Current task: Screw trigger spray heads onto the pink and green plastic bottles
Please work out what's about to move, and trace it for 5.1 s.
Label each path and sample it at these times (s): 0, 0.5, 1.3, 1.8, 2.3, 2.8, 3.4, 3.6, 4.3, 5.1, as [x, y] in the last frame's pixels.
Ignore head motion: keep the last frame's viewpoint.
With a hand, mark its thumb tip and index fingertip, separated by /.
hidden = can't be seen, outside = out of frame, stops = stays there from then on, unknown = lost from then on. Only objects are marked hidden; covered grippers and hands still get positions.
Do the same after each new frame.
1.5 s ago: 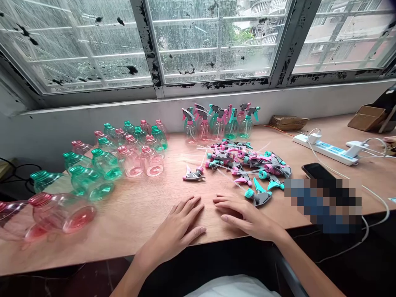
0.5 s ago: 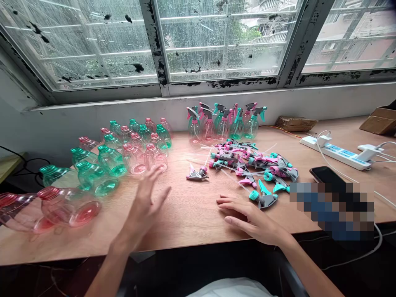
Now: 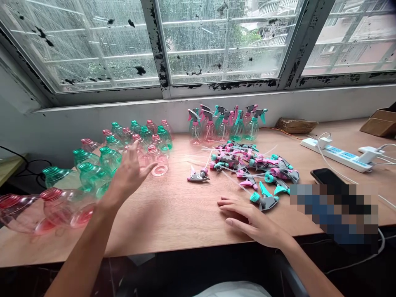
clear pink plastic bottle: [157, 161] [169, 174] [183, 204] [182, 203] [175, 189] [174, 189] [179, 192] [187, 196] [203, 209] [205, 211]
pink and grey trigger spray head: [198, 177] [198, 177] [194, 177] [215, 204] [223, 218] [225, 220] [267, 234] [259, 218] [246, 204] [247, 207]
left hand: [158, 162]/[143, 143] [178, 183]/[169, 162] [193, 221]/[181, 184] [191, 220]/[179, 189] [172, 201]/[166, 179] [166, 201]/[165, 178] [169, 201]/[170, 178] [174, 205]/[181, 184] [203, 232]/[193, 194] [199, 230]/[181, 188]
right hand: [227, 222]/[218, 211] [228, 222]/[218, 212] [201, 194]/[193, 181] [214, 221]/[205, 198] [220, 231]/[216, 207] [219, 233]/[210, 212] [309, 237]/[254, 225] [290, 209]/[246, 208] [262, 189]/[237, 186] [229, 213]/[228, 208]

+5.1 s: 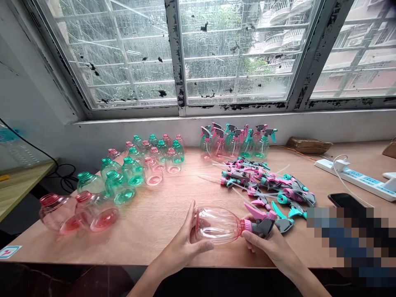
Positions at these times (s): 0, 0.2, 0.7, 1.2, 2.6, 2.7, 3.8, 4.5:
right hand: [243, 230]/[242, 226] [246, 230]/[245, 221] [243, 233]/[242, 223] [244, 230]/[245, 227] [242, 230]/[243, 225] [242, 230]/[243, 225] [243, 231]/[243, 228] [242, 232]/[244, 235]

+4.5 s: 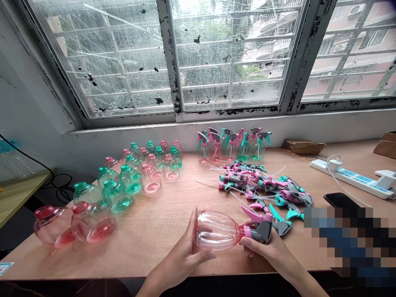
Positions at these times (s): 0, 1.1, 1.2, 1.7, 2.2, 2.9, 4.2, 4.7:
left hand: [213, 251]/[196, 207] [213, 255]/[197, 206] [213, 254]/[196, 206] [214, 257]/[198, 208] [216, 265]/[194, 207] [216, 262]/[195, 206] [216, 264]/[195, 206] [216, 265]/[194, 206]
right hand: [241, 237]/[244, 240] [241, 236]/[242, 232] [241, 237]/[242, 232] [242, 236]/[242, 231] [241, 237]/[241, 234] [241, 238]/[243, 241] [242, 236]/[243, 231] [242, 237]/[243, 231]

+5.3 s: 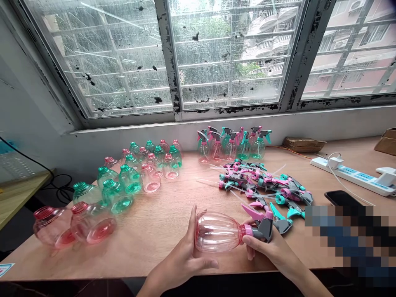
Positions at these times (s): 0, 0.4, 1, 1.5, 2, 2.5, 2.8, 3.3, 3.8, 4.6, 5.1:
left hand: [217, 264]/[194, 205] [213, 257]/[198, 206] [214, 257]/[198, 207] [216, 260]/[197, 207] [212, 251]/[198, 206] [217, 261]/[198, 205] [213, 256]/[197, 206] [215, 258]/[199, 207] stops
right hand: [243, 235]/[243, 232] [243, 233]/[243, 227] [243, 234]/[242, 233] [243, 234]/[246, 241] [244, 233]/[243, 230] [243, 235]/[243, 231] [244, 234]/[244, 234] [244, 233]/[245, 228] [244, 234]/[243, 230] [244, 233]/[244, 228] [244, 232]/[243, 232]

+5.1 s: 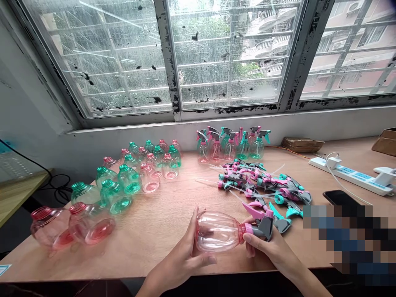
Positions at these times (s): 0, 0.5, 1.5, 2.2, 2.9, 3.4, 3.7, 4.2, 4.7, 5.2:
left hand: [215, 258]/[198, 207] [215, 261]/[196, 206] [214, 256]/[198, 207] [211, 253]/[197, 207] [208, 249]/[197, 206] [212, 251]/[198, 208] [212, 251]/[196, 206] [213, 254]/[197, 207] [211, 251]/[197, 206] [209, 248]/[197, 206]
right hand: [243, 232]/[242, 231] [244, 233]/[242, 229] [242, 238]/[243, 240] [243, 234]/[243, 235] [243, 234]/[243, 233] [243, 235]/[244, 240] [243, 235]/[242, 233] [243, 235]/[243, 235] [243, 234]/[243, 237] [242, 233]/[245, 243]

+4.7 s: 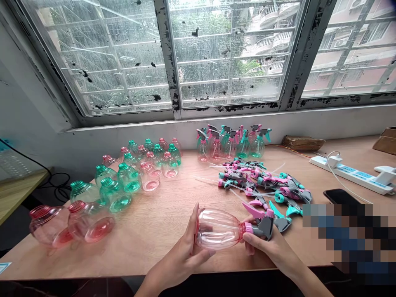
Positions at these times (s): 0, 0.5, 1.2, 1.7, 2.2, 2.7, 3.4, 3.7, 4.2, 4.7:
right hand: [243, 233]/[243, 236] [243, 232]/[245, 241] [243, 233]/[242, 229] [244, 232]/[243, 229] [243, 233]/[242, 228] [241, 236]/[247, 247] [242, 235]/[239, 230] stops

